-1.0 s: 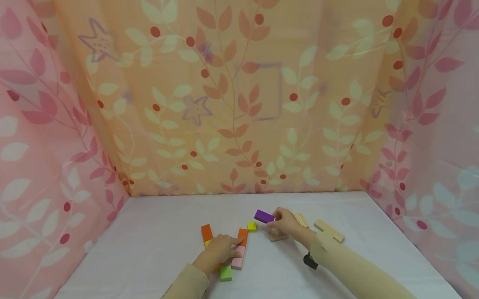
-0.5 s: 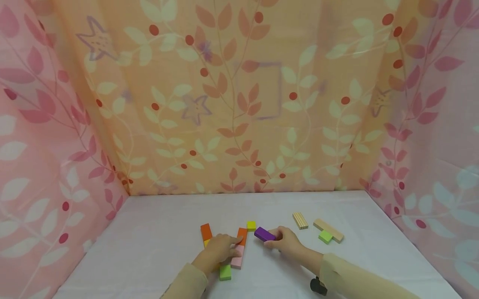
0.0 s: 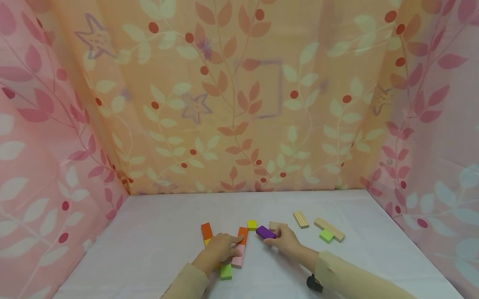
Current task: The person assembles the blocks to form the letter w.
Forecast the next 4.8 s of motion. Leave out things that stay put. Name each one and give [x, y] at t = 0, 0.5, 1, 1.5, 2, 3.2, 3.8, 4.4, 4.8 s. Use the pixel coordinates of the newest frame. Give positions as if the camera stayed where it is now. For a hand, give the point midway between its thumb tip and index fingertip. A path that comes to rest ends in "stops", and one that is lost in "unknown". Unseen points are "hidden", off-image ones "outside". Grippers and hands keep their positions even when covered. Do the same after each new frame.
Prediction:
short plain wooden block: [276, 225] [276, 225] hidden hidden hidden [279, 228] [284, 248] [282, 257] [280, 257]
left hand: [241, 249] [241, 249] [241, 249] [241, 249] [241, 249] [260, 242] stops
right hand: [271, 241] [268, 245] [266, 242] [263, 239] [264, 237] [285, 234] [291, 249] [284, 259] [282, 262]

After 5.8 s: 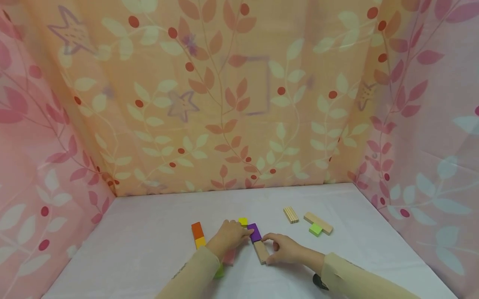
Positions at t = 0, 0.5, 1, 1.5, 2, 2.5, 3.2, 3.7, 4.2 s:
light green square block: [315, 229] [315, 229] [315, 229] [315, 228] [313, 231] [304, 237] [291, 249] [280, 259] [277, 263]
left hand: [250, 238] [251, 238] [257, 239] [259, 239] stops
right hand: [263, 254] [264, 250] [289, 234] [314, 229] [313, 235] [303, 241] [292, 255] [281, 265] [278, 269]

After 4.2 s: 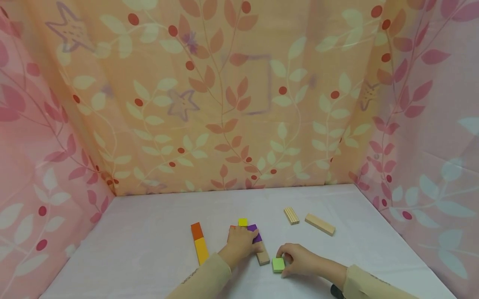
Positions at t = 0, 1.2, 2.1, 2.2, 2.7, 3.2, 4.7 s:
right hand: [278, 271] [280, 268] [295, 220] [295, 219] [293, 218] [293, 219] [321, 226]

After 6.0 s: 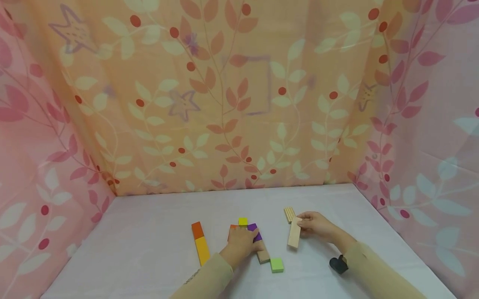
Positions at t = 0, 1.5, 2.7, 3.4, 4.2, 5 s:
long plain wooden block: [295, 233] [286, 242] stops
right hand: [296, 224] [285, 238] [290, 228] [294, 214] [294, 217] [288, 221]

